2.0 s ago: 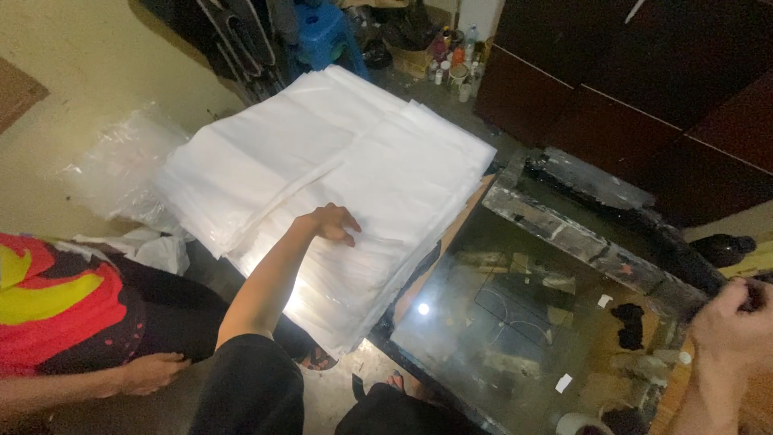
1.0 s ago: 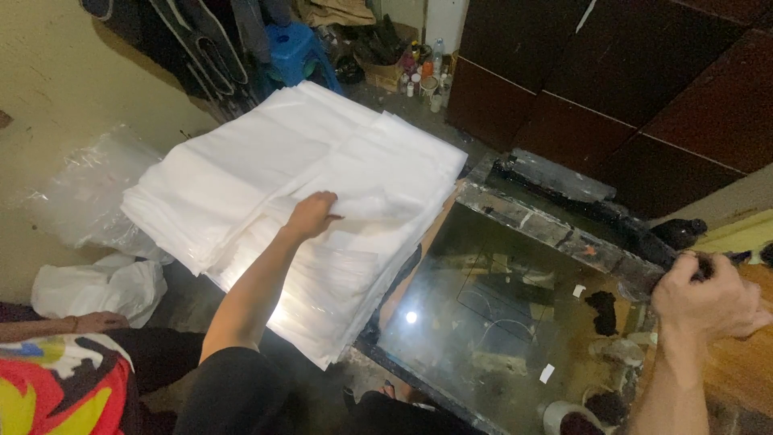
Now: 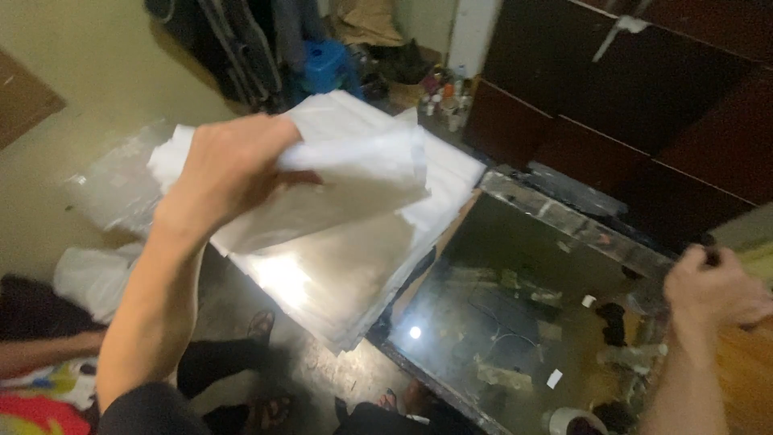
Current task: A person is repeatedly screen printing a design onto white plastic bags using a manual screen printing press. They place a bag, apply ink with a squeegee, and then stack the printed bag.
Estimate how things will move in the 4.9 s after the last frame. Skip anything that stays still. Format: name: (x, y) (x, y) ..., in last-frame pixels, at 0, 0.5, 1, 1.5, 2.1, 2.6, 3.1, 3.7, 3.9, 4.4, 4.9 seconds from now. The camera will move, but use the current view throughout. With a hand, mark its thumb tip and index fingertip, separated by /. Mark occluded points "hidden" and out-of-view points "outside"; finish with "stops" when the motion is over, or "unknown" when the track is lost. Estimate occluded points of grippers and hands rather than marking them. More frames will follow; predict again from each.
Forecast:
ink-stained screen printing frame: (582, 217) (592, 217) (600, 206) (603, 207) (596, 204) (604, 199) (604, 203) (604, 205) (605, 208) (612, 209) (614, 201)
bundle of white plastic bags: (332, 181) (506, 345) (559, 269) (482, 309) (481, 308) (547, 308) (479, 348) (491, 328) (495, 345) (538, 325) (615, 283)
left hand: (319, 178)/(282, 148) (522, 293)/(536, 284) (551, 284)/(539, 256) (455, 404)/(459, 377) (488, 319)/(476, 297) (513, 361)/(486, 358) (503, 300)/(493, 282) (508, 292)/(505, 280) (495, 335)/(510, 333) (532, 304)/(525, 319) (602, 301)/(600, 308)
right hand: (702, 249)/(713, 252) (709, 239)/(718, 249) (718, 222)/(711, 229) (716, 221)/(715, 227) (722, 218)/(733, 232) (730, 213)/(735, 227) (722, 215)/(723, 220) (722, 226)/(720, 231) (726, 223)/(722, 229) (728, 221)/(723, 230) (733, 209)/(724, 220)

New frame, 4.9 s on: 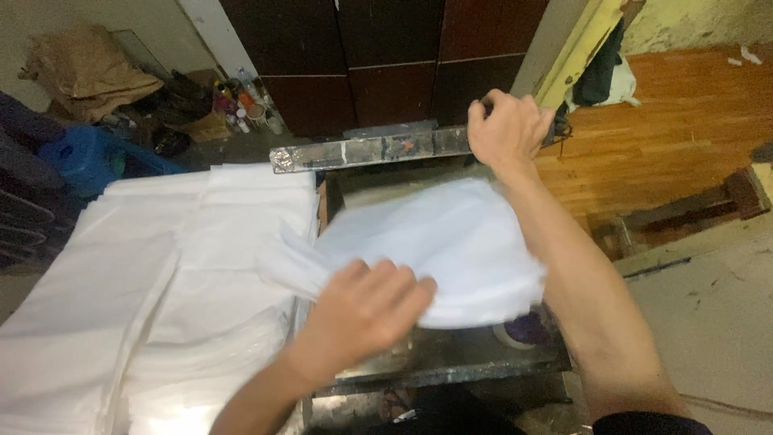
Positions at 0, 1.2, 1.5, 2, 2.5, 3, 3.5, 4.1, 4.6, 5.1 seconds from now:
ink-stained screen printing frame: (401, 146) (399, 152) (399, 158) (399, 157) (400, 154) (398, 155) (401, 158) (401, 152) (399, 162) (399, 160)
bundle of white plastic bags: (417, 254) (402, 258) (394, 241) (358, 234) (350, 246) (408, 292) (368, 310) (380, 251) (403, 265) (406, 260)
left hand: (416, 279)/(419, 285) (429, 328)/(426, 313) (413, 283)/(403, 278) (334, 261)/(322, 290) (331, 294)/(331, 295) (411, 373)/(419, 350) (364, 313)/(350, 299) (366, 235)/(355, 231) (396, 318)/(395, 347) (399, 309)/(394, 343)
right hand: (478, 102)/(481, 112) (484, 115)/(490, 122) (485, 120)/(486, 125) (484, 120)/(483, 125) (485, 118)/(485, 121) (482, 112)/(486, 115) (481, 114)/(485, 118) (481, 111)/(484, 115) (483, 124)/(489, 129) (482, 124)/(488, 130)

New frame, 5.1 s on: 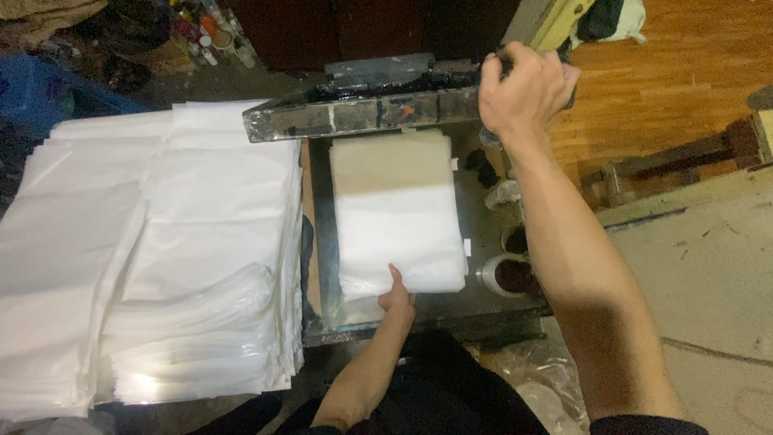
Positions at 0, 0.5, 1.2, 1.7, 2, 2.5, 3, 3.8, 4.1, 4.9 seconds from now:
ink-stained screen printing frame: (393, 101) (394, 98) (397, 95) (391, 84) (394, 90) (393, 86) (392, 89) (399, 90) (396, 150) (397, 180)
bundle of white plastic bags: (397, 214) (400, 209) (399, 213) (400, 206) (404, 217) (402, 213) (400, 206) (406, 204) (403, 250) (403, 250)
left hand: (391, 265)/(386, 297) (377, 275)/(332, 304) (474, 274)/(480, 264) (455, 265)/(469, 244) (350, 164)/(318, 172) (330, 164)/(322, 164) (359, 262)/(337, 264) (418, 247)/(409, 213) (352, 245)/(342, 233) (328, 267)/(332, 267)
right hand: (493, 56)/(500, 63) (492, 52)/(495, 57) (495, 61)/(498, 66) (491, 54)/(495, 60) (487, 65)/(492, 69) (488, 61)/(494, 65) (486, 58)/(490, 66) (492, 65)/(497, 77) (485, 162)/(487, 163) (508, 302)/(523, 278)

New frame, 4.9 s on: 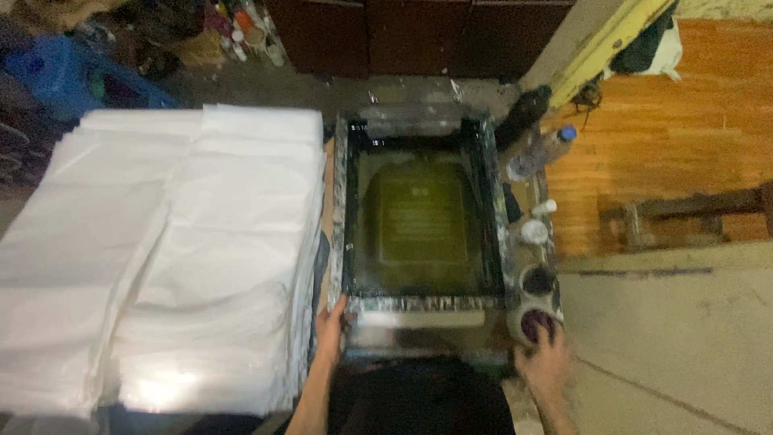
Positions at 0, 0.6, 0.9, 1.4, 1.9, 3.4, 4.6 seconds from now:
dark squeegee: (413, 118) (410, 106) (424, 98) (409, 110) (415, 107) (416, 122) (409, 110)
left hand: (342, 298)/(344, 295) (337, 292)/(337, 300) (340, 290)/(339, 294) (339, 295)/(340, 297) (338, 291)/(329, 302) (334, 289)/(322, 306) (333, 285)/(326, 296)
right hand: (517, 348)/(535, 325) (410, 136)/(418, 104) (441, 119)/(436, 118) (416, 145)/(414, 121) (421, 145)/(426, 119) (420, 153)/(421, 127) (414, 143)/(414, 113)

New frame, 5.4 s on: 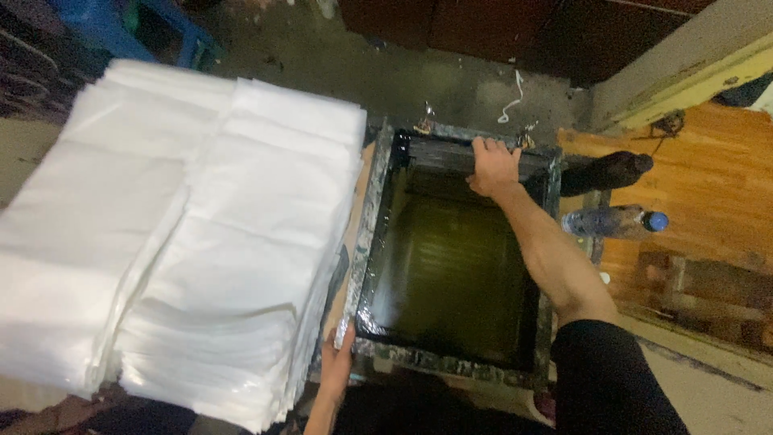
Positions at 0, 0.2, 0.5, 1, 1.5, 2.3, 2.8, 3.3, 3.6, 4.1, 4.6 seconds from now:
ink-stained screen printing frame: (453, 250) (453, 256) (452, 249) (449, 262) (447, 250) (508, 297) (538, 251) (521, 282) (514, 300) (448, 293) (450, 241)
dark squeegee: (475, 161) (479, 164) (456, 264) (452, 317) (470, 188) (600, 289) (664, 214) (635, 244) (609, 285) (489, 339) (460, 254)
printed white plastic bag: hidden hidden hidden hidden hidden (446, 299) (451, 298) (290, 350) (217, 352) outside outside
left hand: (350, 329)/(334, 331) (350, 328)/(343, 326) (353, 325)/(347, 326) (354, 322)/(352, 329) (351, 329)/(354, 328) (387, 332)/(379, 313) (401, 349)/(392, 344) (189, 277)/(190, 267) (81, 277)/(74, 264) (330, 350)/(340, 363) (337, 332)/(350, 330)
right hand: (470, 184)/(479, 143) (469, 184)/(478, 154) (453, 285)/(456, 251) (447, 340)/(453, 304) (463, 212)/(469, 183) (580, 306)/(626, 286) (620, 218)/(691, 200) (596, 256)/(656, 234) (581, 297)/(630, 275) (474, 348)/(487, 320) (451, 268)/(456, 243)

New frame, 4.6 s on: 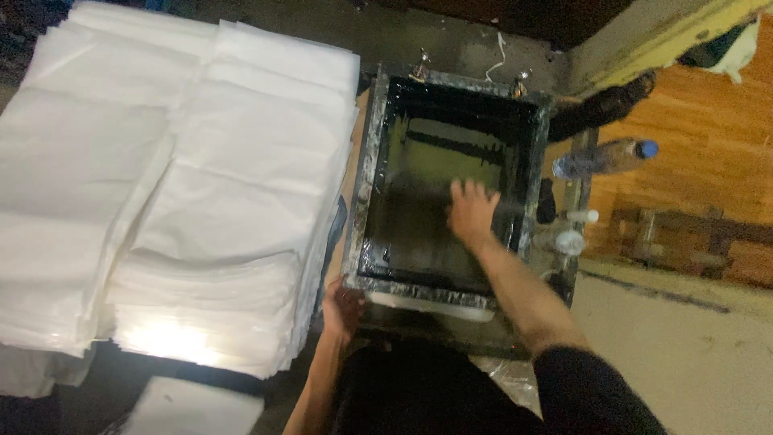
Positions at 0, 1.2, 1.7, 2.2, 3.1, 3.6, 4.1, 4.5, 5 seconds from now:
ink-stained screen printing frame: (449, 187) (562, 140) (526, 105) (507, 85) (440, 193) (443, 180) (442, 186) (445, 184) (478, 197)
dark squeegee: (459, 199) (681, 113) hidden hidden (475, 124) (450, 240) (444, 242) (470, 138) (518, 254)
printed white plastic bag: hidden (454, 229) (321, 240) (197, 269) hidden hidden hidden hidden hidden
left hand: (340, 281)/(352, 280) (401, 284)/(397, 279) (191, 248)/(197, 224) (52, 268)/(19, 250) (365, 289)/(354, 267) (366, 285)/(341, 266) (364, 286)/(341, 276) (365, 283)/(343, 275) (370, 261)/(351, 266)
right hand: (451, 213)/(455, 189) (629, 109)/(689, 89) unknown

